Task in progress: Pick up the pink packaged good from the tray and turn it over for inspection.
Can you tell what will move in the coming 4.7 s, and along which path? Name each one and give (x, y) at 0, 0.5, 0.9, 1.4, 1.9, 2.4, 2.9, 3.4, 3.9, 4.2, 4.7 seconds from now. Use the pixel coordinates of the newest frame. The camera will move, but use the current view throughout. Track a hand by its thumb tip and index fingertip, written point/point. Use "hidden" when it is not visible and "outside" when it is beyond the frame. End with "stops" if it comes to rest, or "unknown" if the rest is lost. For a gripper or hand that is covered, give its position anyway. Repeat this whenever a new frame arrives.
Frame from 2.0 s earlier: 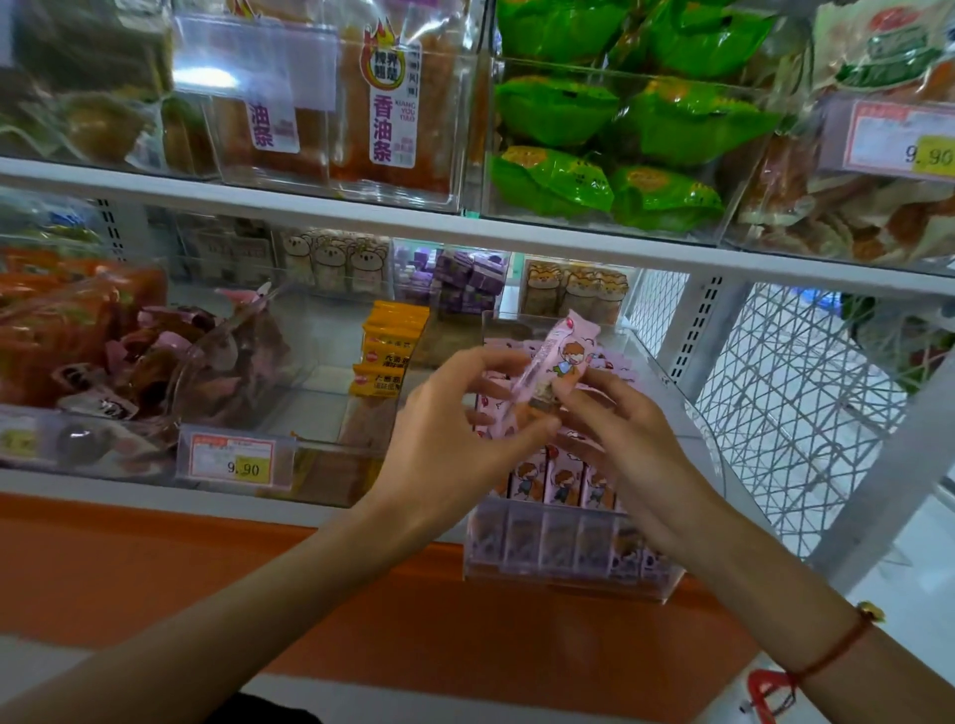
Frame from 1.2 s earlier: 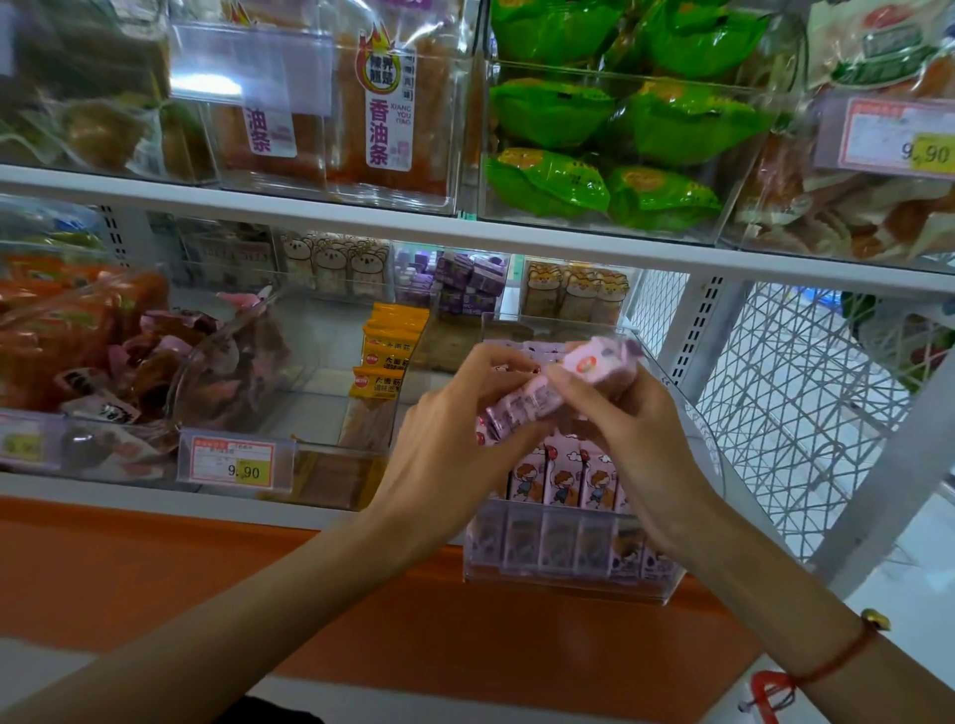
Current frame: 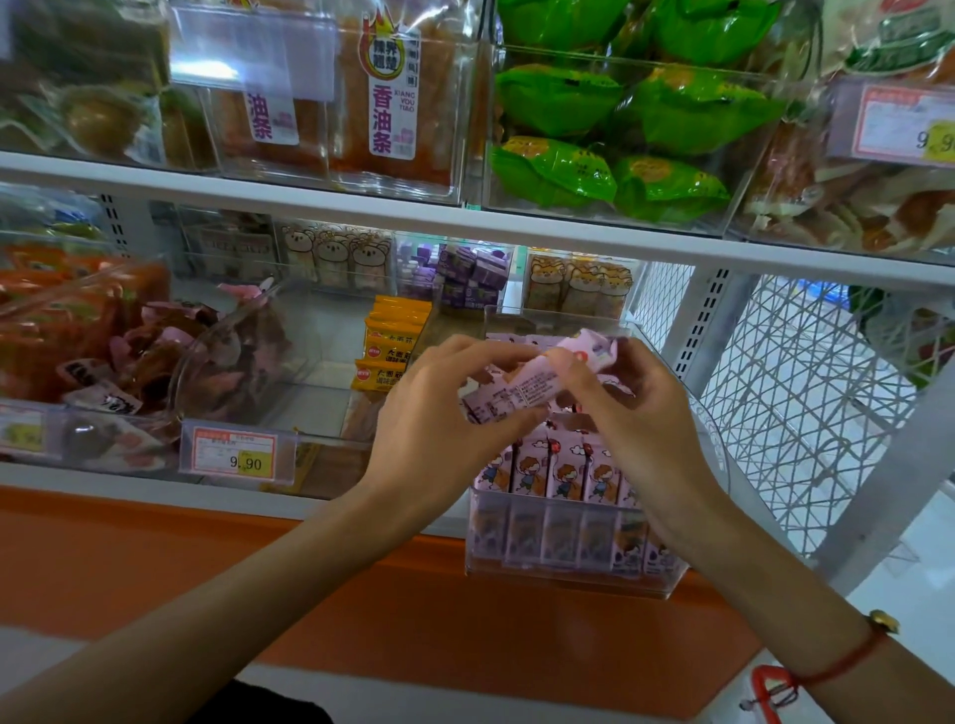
pink cartoon snack packet: (539, 379) (545, 377) (537, 383) (466, 307) (501, 302) (502, 353) hidden hidden hidden hidden hidden
pink cartoon snack packet: hidden hidden hidden hidden hidden hidden (500, 386) (506, 325) (580, 345) (548, 348) (544, 372)
left hand: (547, 407)/(538, 341) (543, 419)/(527, 367) (546, 375)/(535, 323) (452, 306)/(443, 263) (499, 300)/(500, 271) (501, 342)/(503, 339) (507, 367)/(505, 348) (486, 272)/(487, 272) (475, 342)/(487, 310) (551, 405)/(533, 343) (548, 407)/(543, 340)
right hand: (556, 362)/(559, 344) (563, 388)/(573, 314) (538, 404)/(549, 338) (523, 387)/(532, 334) (512, 393)/(495, 373) (514, 400)/(494, 370) (542, 400)/(528, 374) (545, 374)/(529, 356) (568, 344)/(577, 333) (541, 357)/(539, 352) (540, 365)/(552, 350)

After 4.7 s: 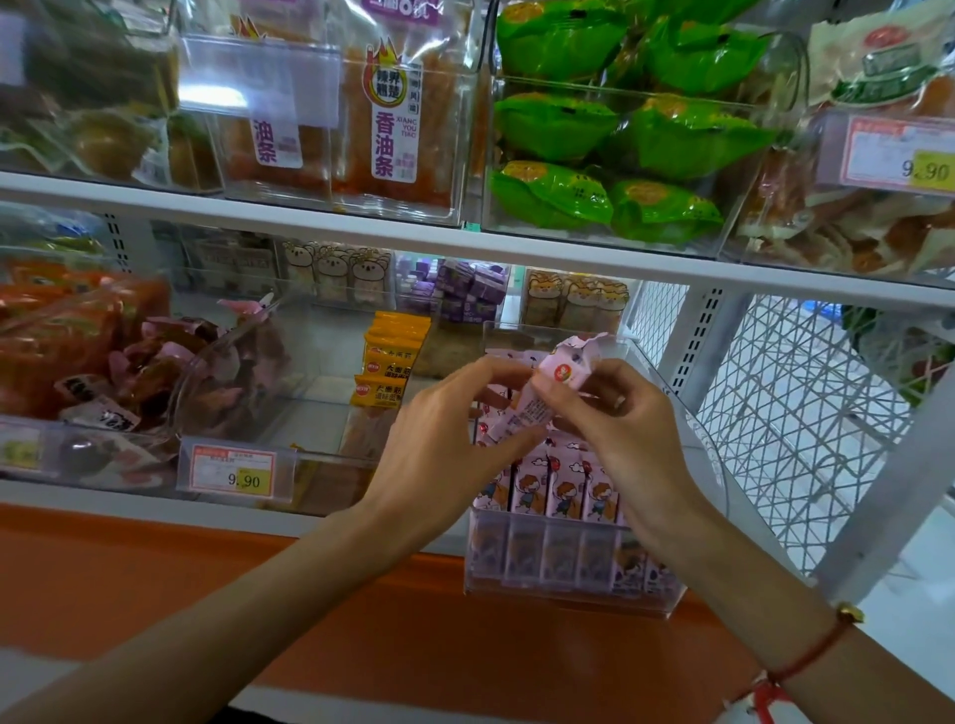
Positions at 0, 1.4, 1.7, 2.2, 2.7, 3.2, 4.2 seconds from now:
pink cartoon snack packet: (543, 391) (498, 353) (498, 353) (490, 341) (497, 357) (500, 375) hidden
left hand: (547, 426)/(542, 359) (498, 358)/(468, 315) (479, 343)/(451, 324) (473, 339)/(468, 311) (488, 352)/(494, 304) (503, 362)/(518, 344) (503, 294)/(508, 283)
right hand: (539, 384)/(550, 368) (534, 383)/(532, 356) (542, 394)/(540, 347) (537, 373)/(538, 357) (509, 420)/(493, 401) (520, 428)/(506, 401) (527, 373)/(525, 324)

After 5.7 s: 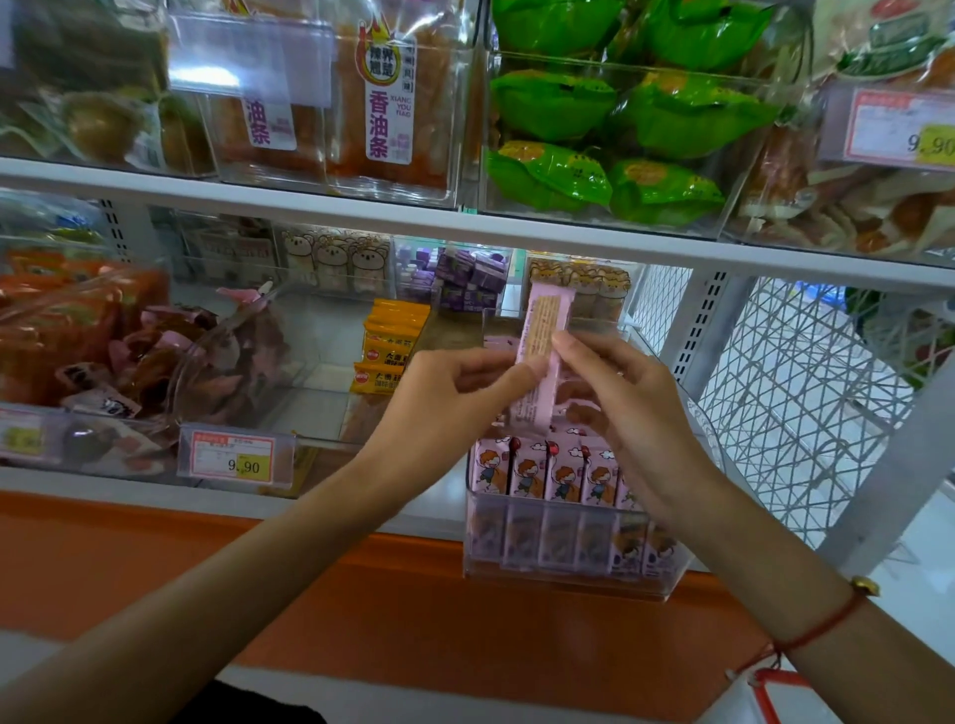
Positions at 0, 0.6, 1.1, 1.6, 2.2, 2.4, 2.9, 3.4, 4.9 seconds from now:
pink cartoon snack packet: (539, 355) (525, 352) (496, 307) (502, 330) (496, 340) (499, 359) (498, 372) hidden hidden
pink cartoon snack packet: hidden hidden hidden hidden hidden hidden hidden (502, 397) (539, 360)
left hand: (544, 365)/(551, 357) (512, 383)/(515, 328) (519, 348)/(490, 307) (474, 313)/(472, 309) (482, 329)/(485, 289) (499, 348)/(512, 306) (505, 370)/(522, 352) (528, 377)/(520, 368) (528, 383)/(526, 338)
right hand: (555, 341)/(546, 331) (532, 381)/(553, 326) (501, 380)/(522, 317) (555, 355)/(552, 324) (513, 413)/(512, 388) (509, 427)/(501, 399) (519, 432)/(504, 393) (540, 428)/(527, 400) (542, 364)/(532, 339)

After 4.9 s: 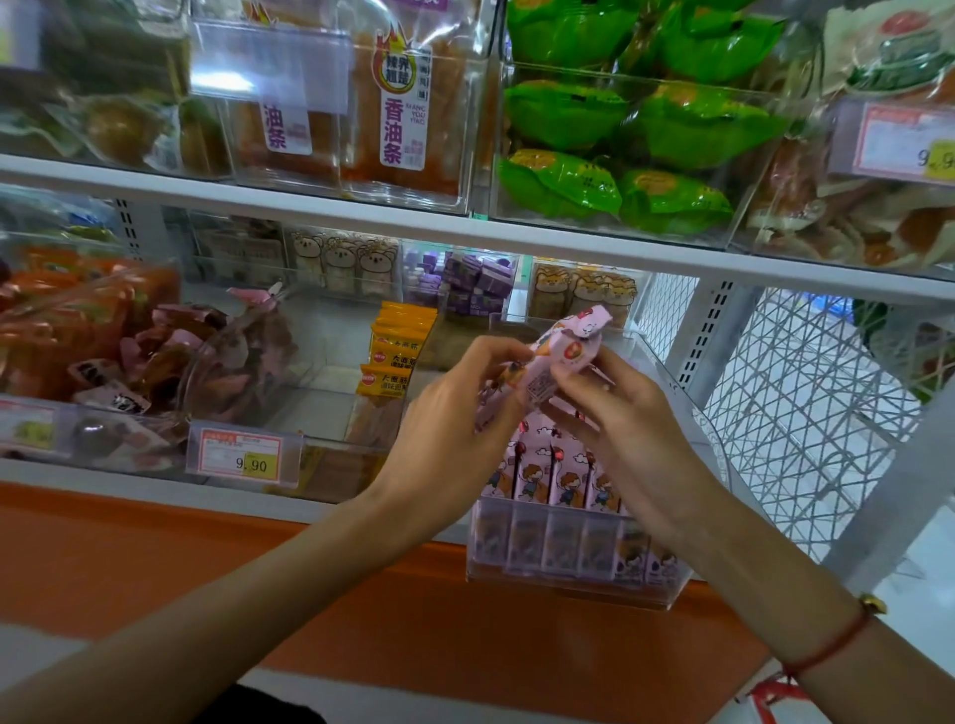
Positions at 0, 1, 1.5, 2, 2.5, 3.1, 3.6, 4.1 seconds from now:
pink cartoon snack packet: (546, 366) (531, 359) (516, 339) (514, 348) (500, 352) (505, 397) (500, 409) hidden
pink cartoon snack packet: (500, 476) (500, 476) (500, 476) (500, 476) (500, 476) (500, 476) (500, 476) (498, 453)
left hand: (535, 388)/(534, 344) (528, 391)/(532, 331) (538, 379)/(505, 336) (488, 338)/(469, 326) (494, 344)/(477, 293) (510, 388)/(521, 353) (521, 401)/(528, 376) (517, 400)/(519, 391)
right hand: (550, 370)/(539, 345) (538, 388)/(546, 331) (513, 402)/(538, 333) (563, 390)/(558, 343) (546, 398)/(563, 377) (505, 461)/(510, 429) (529, 439)/(526, 406) (537, 445)/(527, 413)

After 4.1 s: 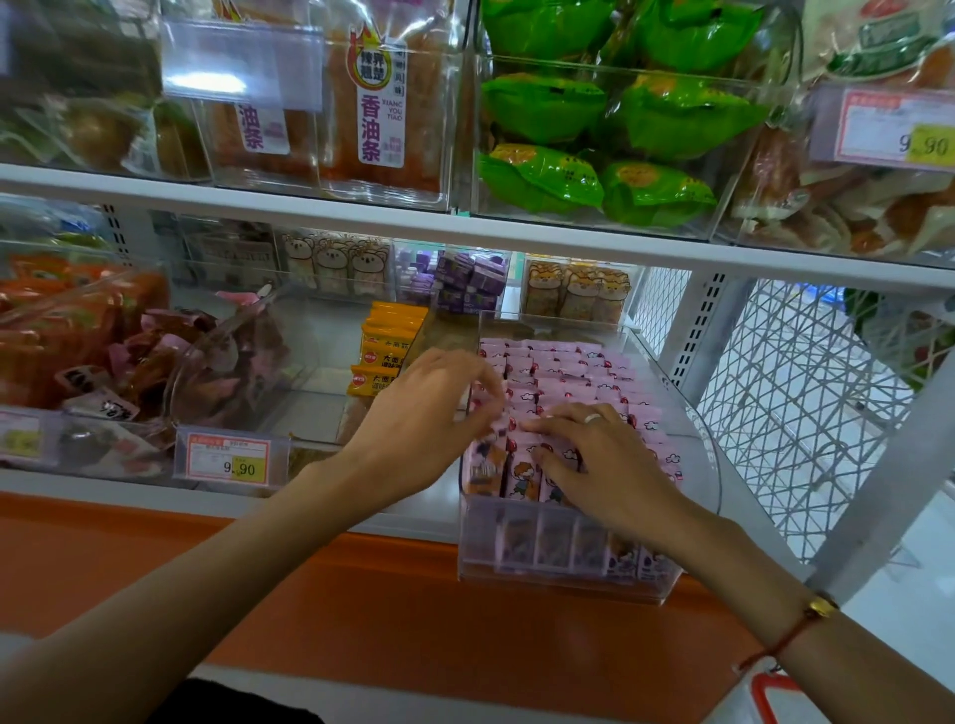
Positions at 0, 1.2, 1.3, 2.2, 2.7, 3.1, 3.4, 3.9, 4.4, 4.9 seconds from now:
pink cartoon snack packet: (485, 451) (525, 365) (527, 357) (548, 390) (534, 378) (536, 381) (557, 359) (508, 343) (487, 457) (483, 463)
left hand: (504, 397)/(507, 388) (546, 412)/(507, 346) (539, 398)/(501, 338) (550, 378)/(571, 385) (522, 400)/(529, 351) (539, 408)/(532, 356) (543, 398)/(535, 329) (515, 357)/(489, 295) (507, 459)/(516, 406) (482, 422)/(486, 382)
right hand: (527, 442)/(517, 410) (530, 381)/(528, 356) (541, 374)/(528, 349) (557, 360)/(539, 367) (518, 414)/(530, 351) (543, 366)/(548, 350) (550, 375)/(572, 331) (513, 405)/(529, 356) (520, 470)/(506, 431) (487, 436)/(480, 406)

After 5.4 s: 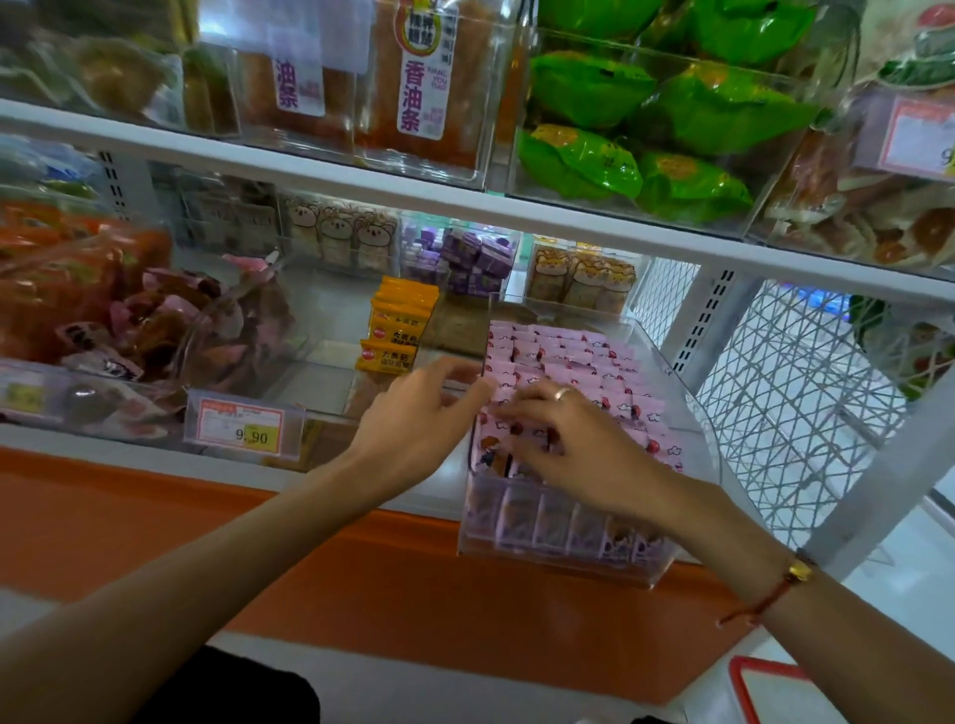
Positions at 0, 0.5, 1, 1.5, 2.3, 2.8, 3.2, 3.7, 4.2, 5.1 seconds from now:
pink cartoon snack packet: hidden (524, 335) (531, 314) (545, 348) (581, 356) (599, 361) (566, 360) (571, 350) (556, 357) (564, 350)
left hand: (498, 375)/(486, 360) (495, 370)/(492, 346) (494, 369)/(489, 345) (543, 386)/(514, 286) (544, 409)/(548, 351) (530, 374)/(533, 342) (564, 403)/(550, 334) (569, 402)/(563, 330) (549, 384)/(543, 343) (551, 384)/(547, 337)
right hand: (501, 435)/(486, 403) (522, 323)/(513, 329) (536, 290)/(533, 294) (598, 321)/(593, 316) (605, 332)/(593, 325) (636, 326)/(630, 346) (599, 333)/(574, 325) (592, 336)/(602, 314) (594, 348)/(578, 349) (584, 345)/(572, 316)

